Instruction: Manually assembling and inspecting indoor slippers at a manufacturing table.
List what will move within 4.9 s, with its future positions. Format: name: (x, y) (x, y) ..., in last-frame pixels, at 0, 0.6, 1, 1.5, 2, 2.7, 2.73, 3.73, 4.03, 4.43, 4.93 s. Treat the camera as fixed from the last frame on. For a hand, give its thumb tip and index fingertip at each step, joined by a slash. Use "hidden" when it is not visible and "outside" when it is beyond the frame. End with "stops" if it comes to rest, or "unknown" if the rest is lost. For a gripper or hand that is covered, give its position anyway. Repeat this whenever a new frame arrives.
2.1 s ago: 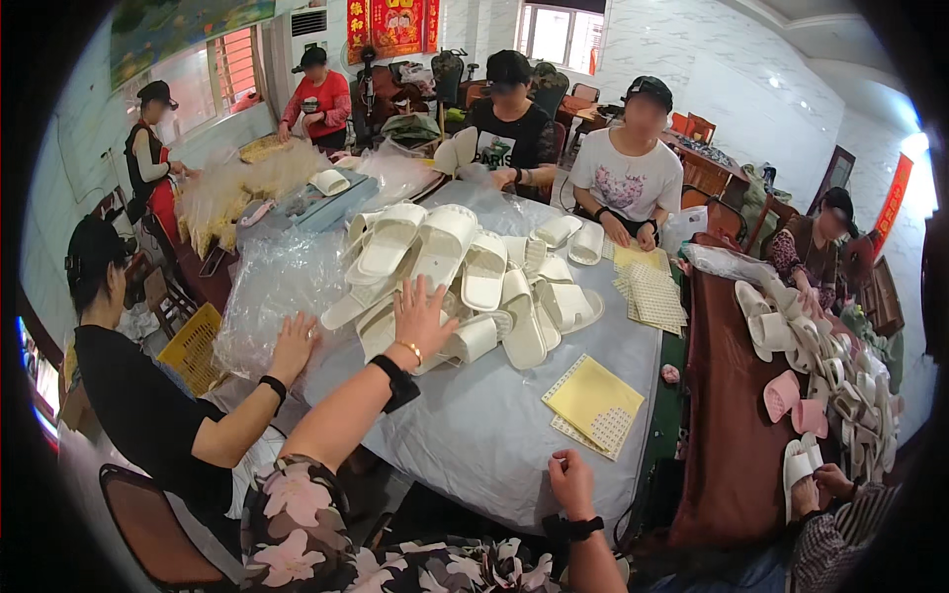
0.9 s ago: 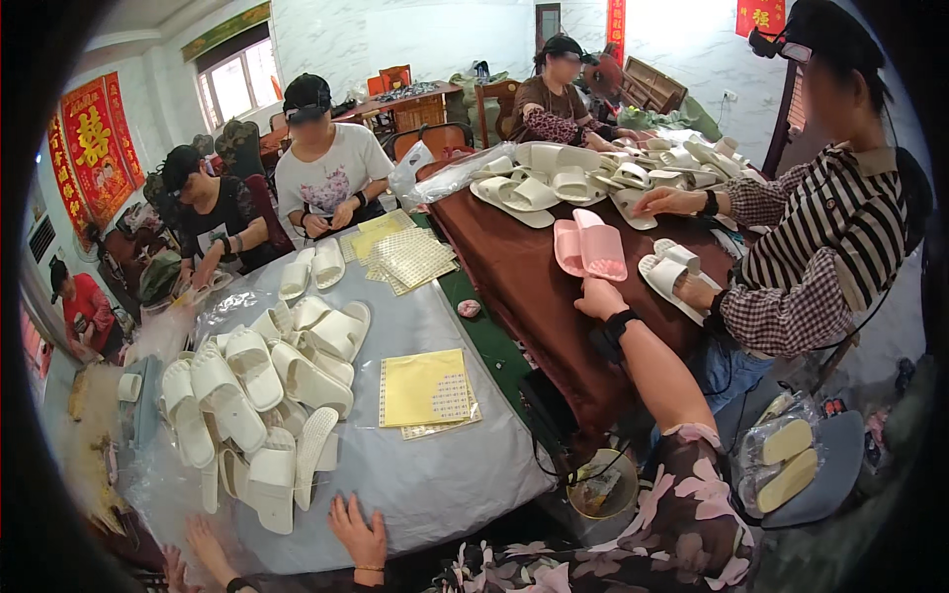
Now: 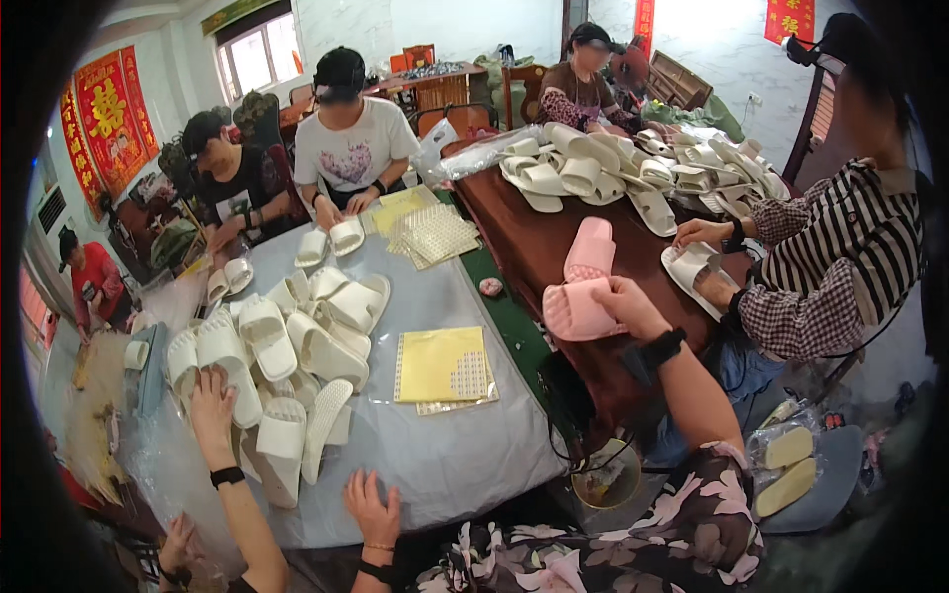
pink slipper: (581, 310) (391, 482) (386, 497) (387, 489) (372, 489) (364, 482) (367, 483) (392, 469) stops
pink slipper: (590, 252) (434, 436) (432, 448) (422, 456) (407, 459) (394, 450) (394, 451) (412, 442) (414, 442) stops
left hand: (395, 492)/(370, 474) (383, 488)/(376, 476) (387, 497)/(371, 482) (394, 494)/(361, 481) (434, 495)/(420, 475) (444, 481)/(432, 460) (443, 482)/(433, 460) (454, 462)/(441, 448) stops
right hand: (594, 293)/(595, 294) (456, 456)/(446, 440) (455, 468)/(454, 459) (446, 473)/(433, 457) (445, 440)/(428, 421) (450, 389)/(448, 383) (451, 390)/(450, 386) (465, 376)/(461, 370) (467, 375)/(463, 371) (469, 377)/(462, 370) (476, 376)/(474, 370)

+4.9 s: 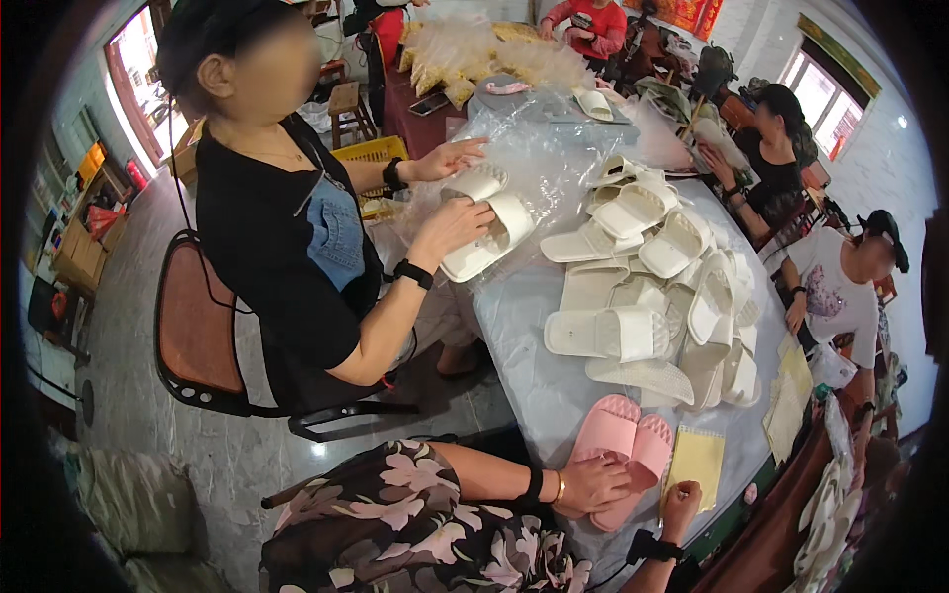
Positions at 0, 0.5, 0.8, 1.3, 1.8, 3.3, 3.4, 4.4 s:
pink slipper: (603, 448) (607, 435) (607, 438) (608, 434) (605, 436) (608, 437) (610, 437) (652, 248)
pink slipper: (638, 471) (644, 462) (642, 463) (642, 459) (642, 459) (640, 468) (641, 467) (686, 294)
left hand: (610, 506)/(628, 492) (604, 500)/(632, 478) (607, 500)/(633, 478) (607, 498)/(635, 478) (602, 495)/(613, 486) (619, 489)/(628, 452) (619, 489)/(627, 450) (642, 388)/(664, 358)
right hand: (675, 491)/(681, 488) (639, 498)/(642, 498) (622, 496)/(627, 493) (622, 492)/(638, 477) (623, 488)/(640, 471) (633, 506)/(635, 500) stops

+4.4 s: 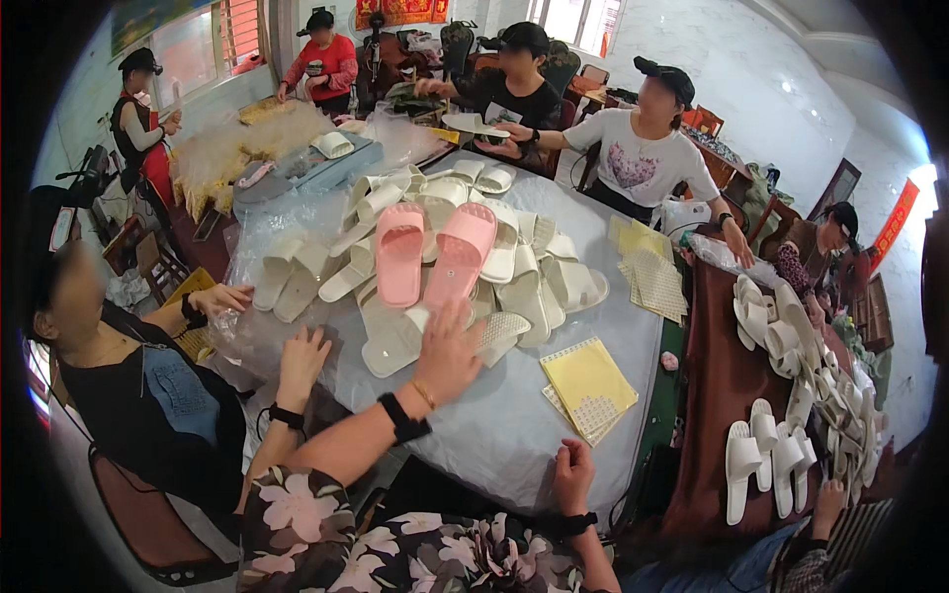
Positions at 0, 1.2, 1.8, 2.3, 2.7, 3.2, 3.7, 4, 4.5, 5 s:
white slipper: (740, 471) (740, 471) (730, 454) (724, 438) (521, 458) (473, 435) (474, 410) stops
white slipper: (764, 442) (764, 442) (760, 431) (747, 421) (546, 406) (523, 415) stops
left hand: (477, 357)/(477, 322) (405, 316)/(412, 285) (416, 373)/(423, 327) (443, 398)/(453, 363) (455, 365)/(447, 328) (482, 456)/(481, 414) (502, 462)/(519, 434) (511, 472)/(521, 439) stops
right hand: (562, 448)/(562, 443) (555, 446)/(555, 439) (744, 470)/(761, 456) (739, 433)/(741, 432) (550, 445)/(553, 436) (546, 447)/(557, 427) (533, 452)/(538, 430) (564, 431)/(568, 418) (584, 404)/(585, 398) (586, 404)/(587, 399)

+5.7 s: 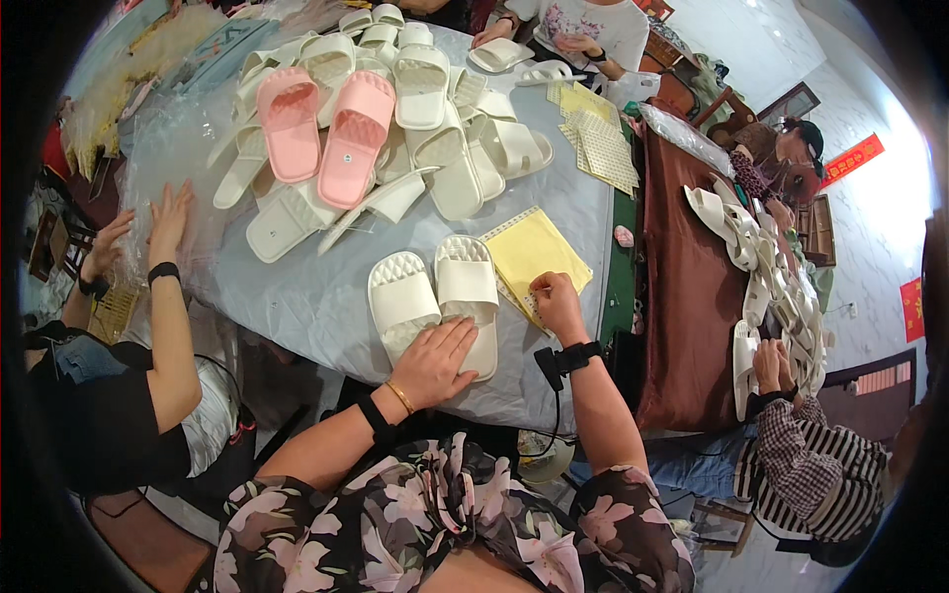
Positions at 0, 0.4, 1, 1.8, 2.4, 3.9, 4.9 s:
white slipper: (405, 310) (404, 311) (397, 308) (398, 309) (396, 310) (359, 182) hidden
white slipper: (467, 302) (466, 304) (468, 300) (470, 300) (467, 304) (433, 207) hidden
white slipper: hidden hidden hidden hidden hidden (694, 335) (684, 311)
white slipper: hidden hidden hidden hidden hidden (721, 329) (716, 305)
left hand: (472, 374)/(473, 330) (471, 375)/(471, 330) (472, 375)/(460, 324) (471, 376)/(471, 333) (473, 375)/(470, 331) (432, 243)/(397, 188) (394, 390)/(404, 349)
right hand: (537, 289)/(537, 283) (540, 294)/(542, 285) (483, 340)/(480, 332) (479, 342)/(476, 329) (498, 342)/(500, 329) (518, 345)/(517, 339) (698, 326)/(704, 320)

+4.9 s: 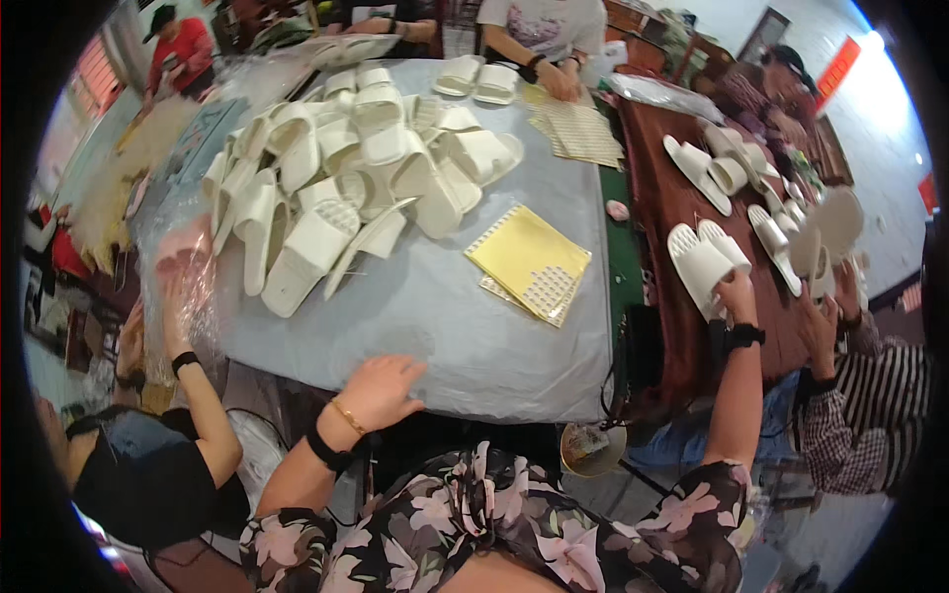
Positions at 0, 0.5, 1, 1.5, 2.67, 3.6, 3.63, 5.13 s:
white slipper: (698, 270) (557, 329) (407, 373) (398, 346) (393, 343) (416, 338) (416, 338) (395, 342)
white slipper: (727, 255) (582, 262) (458, 326) (449, 313) stops
left hand: (413, 411)/(415, 371) (418, 394)/(406, 354) (423, 381)/(398, 340) (466, 383)/(467, 345) (476, 387)/(473, 346) (489, 380)/(485, 340) (489, 380)/(485, 340) (478, 389)/(477, 350)
right hand: (715, 282)/(722, 274) (592, 304)/(589, 285) (487, 333)/(488, 323) (487, 346)/(494, 326) (532, 287)/(536, 274) (548, 278)/(549, 270) (548, 278)/(549, 269) (480, 339)/(481, 334)

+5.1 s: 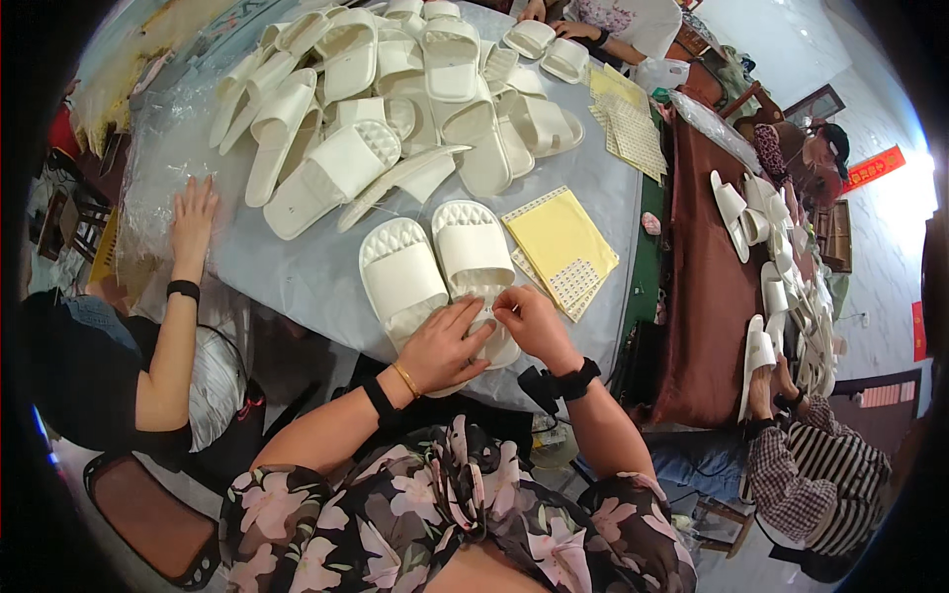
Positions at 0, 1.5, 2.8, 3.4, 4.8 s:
white slipper: (406, 291) (405, 290) (411, 291) (415, 276) (351, 107)
white slipper: (477, 276) (476, 275) (479, 280) (483, 273) (456, 113)
left hand: (483, 362)/(494, 322) (484, 361)/(491, 324) (476, 330)/(451, 275) (487, 310)/(465, 264) (464, 144)/(418, 108)
right hand: (498, 311)/(499, 306) (491, 298)/(498, 293) (519, 315)/(521, 305) (506, 322)/(511, 299) (515, 313)/(514, 305)

